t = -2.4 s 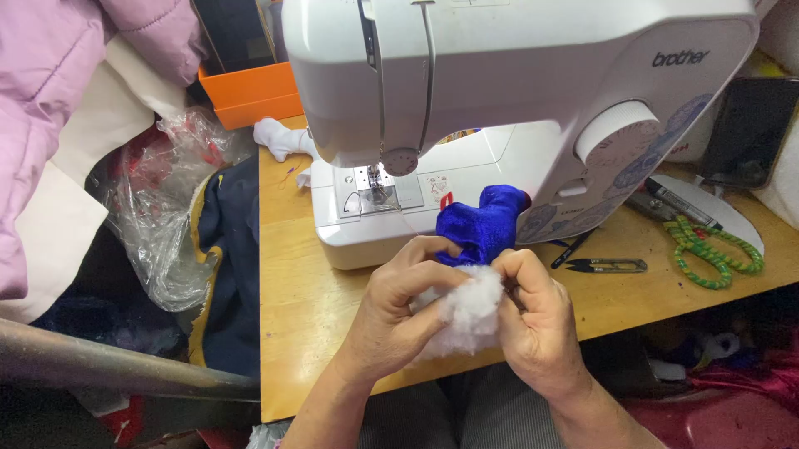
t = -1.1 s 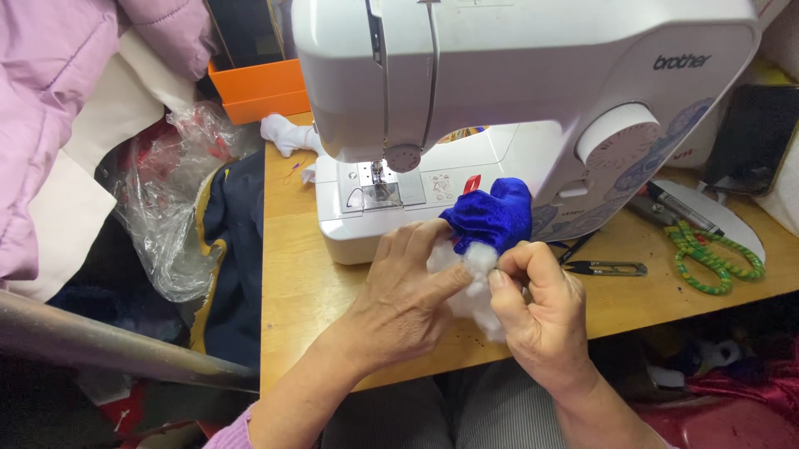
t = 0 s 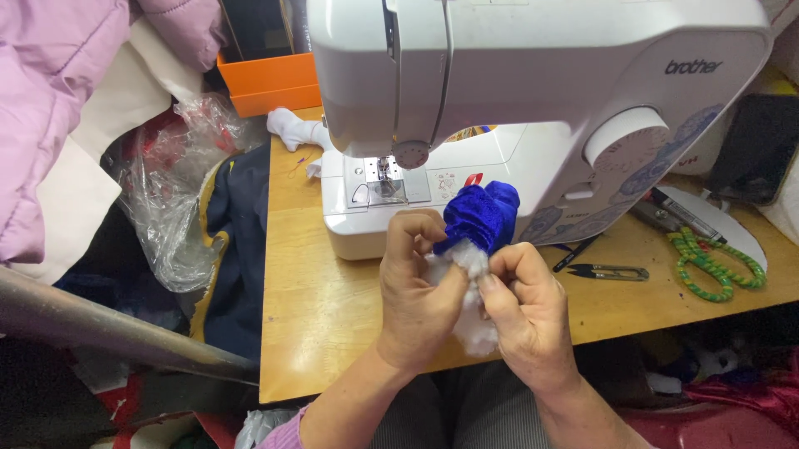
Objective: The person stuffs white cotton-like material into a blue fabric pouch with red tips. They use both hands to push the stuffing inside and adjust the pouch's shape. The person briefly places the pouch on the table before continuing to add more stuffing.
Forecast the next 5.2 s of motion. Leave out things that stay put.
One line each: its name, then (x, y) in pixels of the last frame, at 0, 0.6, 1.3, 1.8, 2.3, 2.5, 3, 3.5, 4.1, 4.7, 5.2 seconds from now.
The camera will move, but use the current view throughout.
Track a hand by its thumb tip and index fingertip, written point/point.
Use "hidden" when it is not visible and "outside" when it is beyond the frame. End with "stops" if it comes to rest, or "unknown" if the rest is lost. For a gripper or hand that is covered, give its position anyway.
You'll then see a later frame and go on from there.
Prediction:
blue fabric pouch with red tips: (481, 217) (485, 227) (477, 236) (483, 220) (465, 239) (458, 246) (469, 227) (460, 229) (455, 225) (447, 238) (437, 225)
white cotton stuffing: (472, 297) (464, 289) (451, 324) (446, 302) (446, 313) (443, 314) (458, 290) (446, 300) (453, 288) (439, 306) (448, 298)
left hand: (464, 259)/(435, 246) (468, 288)/(456, 264) (451, 276)/(446, 241) (443, 309)/(418, 260) (455, 297)/(422, 258) (462, 287)/(421, 260) (448, 293)/(464, 282) (454, 276)/(452, 304) (431, 289)/(441, 252) (458, 271)/(448, 241) (438, 270)/(443, 267)
right hand: (484, 277)/(490, 285) (473, 280)/(478, 289) (464, 286)/(469, 292) (493, 263)/(496, 265) (477, 292)/(480, 296) (465, 305)/(473, 307) (473, 279)/(479, 283) (464, 278)/(469, 289) (470, 275)/(471, 279) (455, 297)/(462, 302) (459, 281)/(462, 289)

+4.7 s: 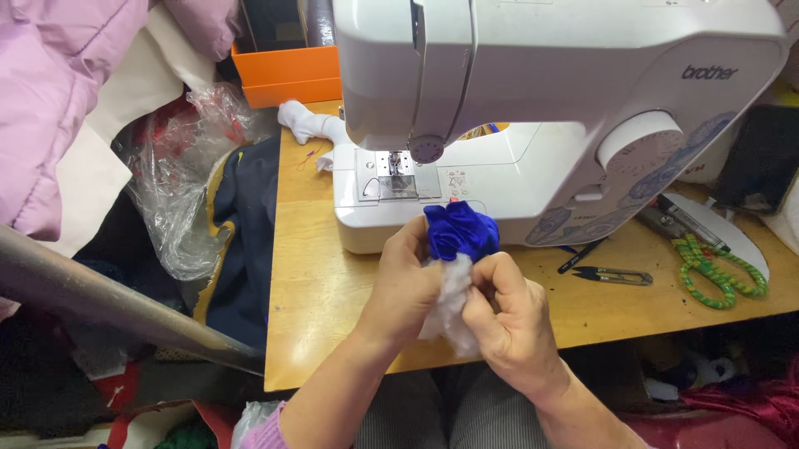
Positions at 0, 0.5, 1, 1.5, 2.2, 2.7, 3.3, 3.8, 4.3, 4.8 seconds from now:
blue fabric pouch with red tips: (461, 232) (452, 219) (467, 224) (454, 226) (450, 241) (448, 230) (449, 223) (454, 220) (457, 215) (452, 229)
white cotton stuffing: (451, 299) (460, 290) (461, 291) (439, 295) (441, 286) (443, 295) (435, 309) (442, 300) (446, 299) (438, 289)
left hand: (471, 265)/(461, 235) (452, 263)/(458, 259) (450, 294)/(463, 260) (435, 283)/(424, 247) (457, 299)/(432, 296) (444, 261)/(425, 263) (422, 274)/(452, 258) (426, 307)/(420, 282) (444, 325)/(432, 258) (444, 277)/(422, 249)
right hand: (467, 290)/(473, 296) (472, 275)/(474, 283) (476, 274)/(481, 284) (466, 270)/(470, 277) (450, 284)/(454, 290) (458, 277)/(463, 286) (462, 267)/(466, 278) (479, 258)/(482, 265) (484, 261)/(487, 266) (467, 291)/(465, 293)

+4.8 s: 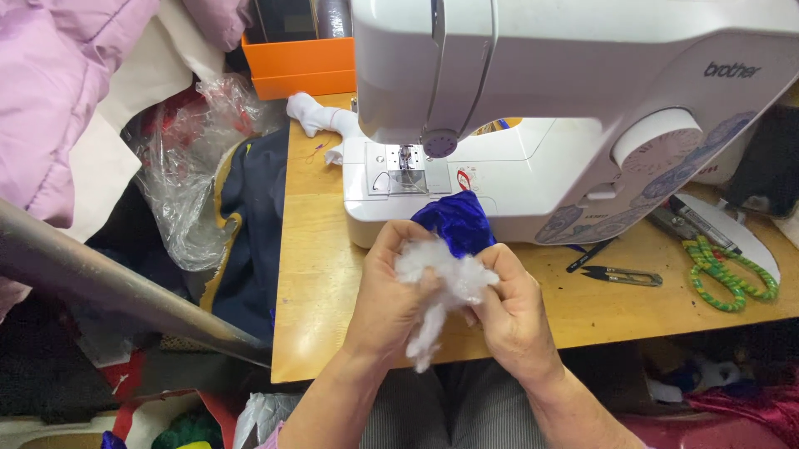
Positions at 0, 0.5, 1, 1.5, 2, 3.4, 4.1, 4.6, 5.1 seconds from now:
blue fabric pouch with red tips: (458, 224) (470, 226) (473, 224) (470, 223) (484, 217) (459, 224) (462, 223) (460, 217) (463, 215)
white cotton stuffing: (443, 284) (441, 278) (449, 302) (439, 290) (467, 284) (449, 317) (439, 300) (443, 284) (446, 250)
left hand: (449, 272)/(427, 243) (455, 268)/(428, 260) (452, 271)/(465, 272) (466, 265)/(450, 240) (461, 309)/(475, 289) (455, 271)/(469, 266) (457, 268)/(452, 267) (451, 246)/(428, 243) (438, 262)/(438, 260)
right hand: (472, 287)/(470, 288) (469, 277)/(474, 285) (473, 285)/(476, 278) (468, 277)/(476, 285) (489, 279)/(495, 280) (469, 278)/(473, 287) (463, 284)/(476, 291) (459, 278)/(467, 285) (464, 272)/(469, 282)

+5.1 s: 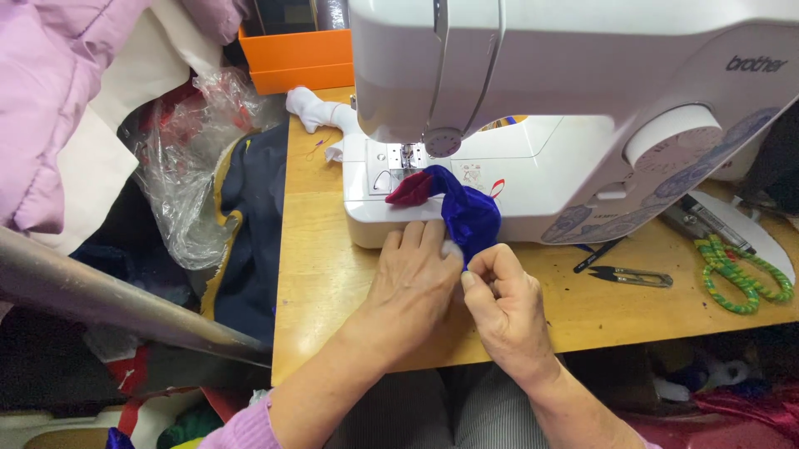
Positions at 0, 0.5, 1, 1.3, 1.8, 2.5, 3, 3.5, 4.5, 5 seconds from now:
blue fabric pouch with red tips: (468, 216) (463, 215) (457, 230) (448, 231) (458, 224) (484, 223) (459, 260) (512, 291) outside (502, 437)
white cotton stuffing: (451, 252) (442, 306) (445, 330) (432, 328) (442, 302) (467, 304) (458, 343) (484, 351) (524, 401) (463, 344)
left hand: (442, 265)/(442, 263) (454, 280)/(442, 237) (475, 274)/(450, 264) (456, 256)/(445, 244) (455, 299)/(453, 264) (466, 298)/(476, 284) (460, 308)/(466, 305) (462, 377)/(499, 348) (535, 405)/(543, 358) (462, 342)/(456, 336)
right hand: (469, 276)/(474, 285) (473, 274)/(477, 283) (474, 283)/(474, 288) (455, 293)/(462, 301) (475, 283)/(479, 290) (486, 291)/(478, 299) (478, 338)/(481, 342) (523, 372)/(505, 353) (566, 406)/(558, 414) outside

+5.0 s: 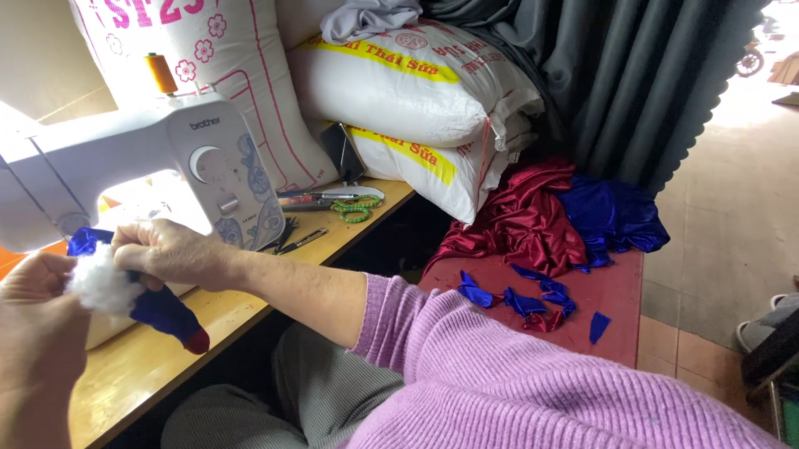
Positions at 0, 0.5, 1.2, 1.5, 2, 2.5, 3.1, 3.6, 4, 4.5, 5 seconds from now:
blue fabric pouch with red tips: (155, 304) (178, 298) (168, 266) (189, 264) (164, 259) (131, 262) (125, 264) (121, 252) (127, 262) (126, 256) (121, 270)
white cotton stuffing: (105, 282) (155, 305) (148, 299) (137, 290) (140, 297) (151, 298) (165, 298) (156, 270) (157, 282) (139, 281) (122, 289)
left hand: (108, 284)/(87, 275) (155, 327)/(162, 303) (163, 288)/(164, 281) (169, 296)/(122, 266) (141, 277)/(139, 268) (143, 279)/(131, 280) (149, 289)/(138, 287) (140, 279)/(122, 259) (151, 280)/(137, 277) (124, 278)/(122, 269) (122, 286)/(133, 292)
right hand: (121, 262)/(121, 268) (154, 293)/(159, 293) (134, 281)/(151, 281) (170, 263)/(183, 266) (148, 275)/(156, 268) (146, 258)/(158, 236) (141, 268)/(146, 268) (160, 254)/(158, 262) (145, 266)/(150, 274) (142, 265)/(145, 274) (131, 282)/(139, 289)

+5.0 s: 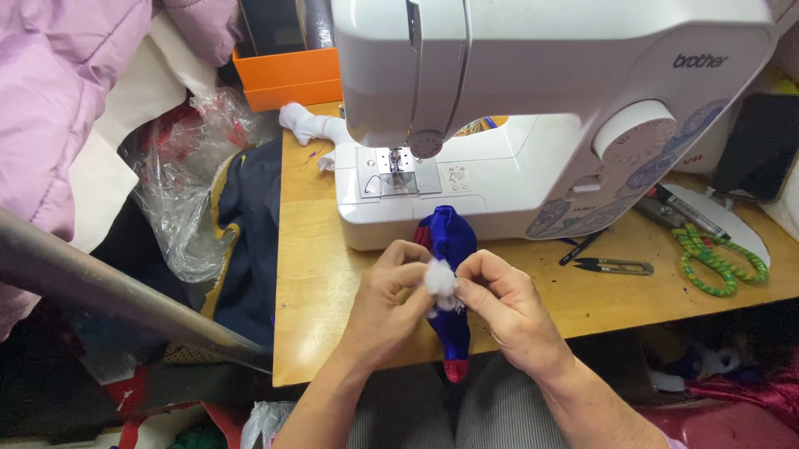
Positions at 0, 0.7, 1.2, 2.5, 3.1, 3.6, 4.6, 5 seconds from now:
blue fabric pouch with red tips: (451, 252) (446, 256) (457, 283) (435, 303) (443, 294) (445, 305) (467, 277) (465, 275)
white cotton stuffing: (441, 282) (442, 281) (447, 292) (467, 284) (474, 271) (473, 289) hidden hidden
left hand: (444, 280)/(449, 295) (444, 287)/(443, 300) (426, 322)/(444, 293) (431, 285)/(455, 266) (471, 296)/(480, 284) (428, 258)/(438, 254) (464, 267)/(467, 255) (443, 254)/(457, 254)
right hand: (454, 282)/(457, 293) (454, 282)/(459, 292) (458, 283)/(460, 292) (462, 304)/(466, 307) (489, 299)/(436, 292) (471, 300)/(468, 278) (482, 307)/(461, 314) (470, 317)/(454, 297)

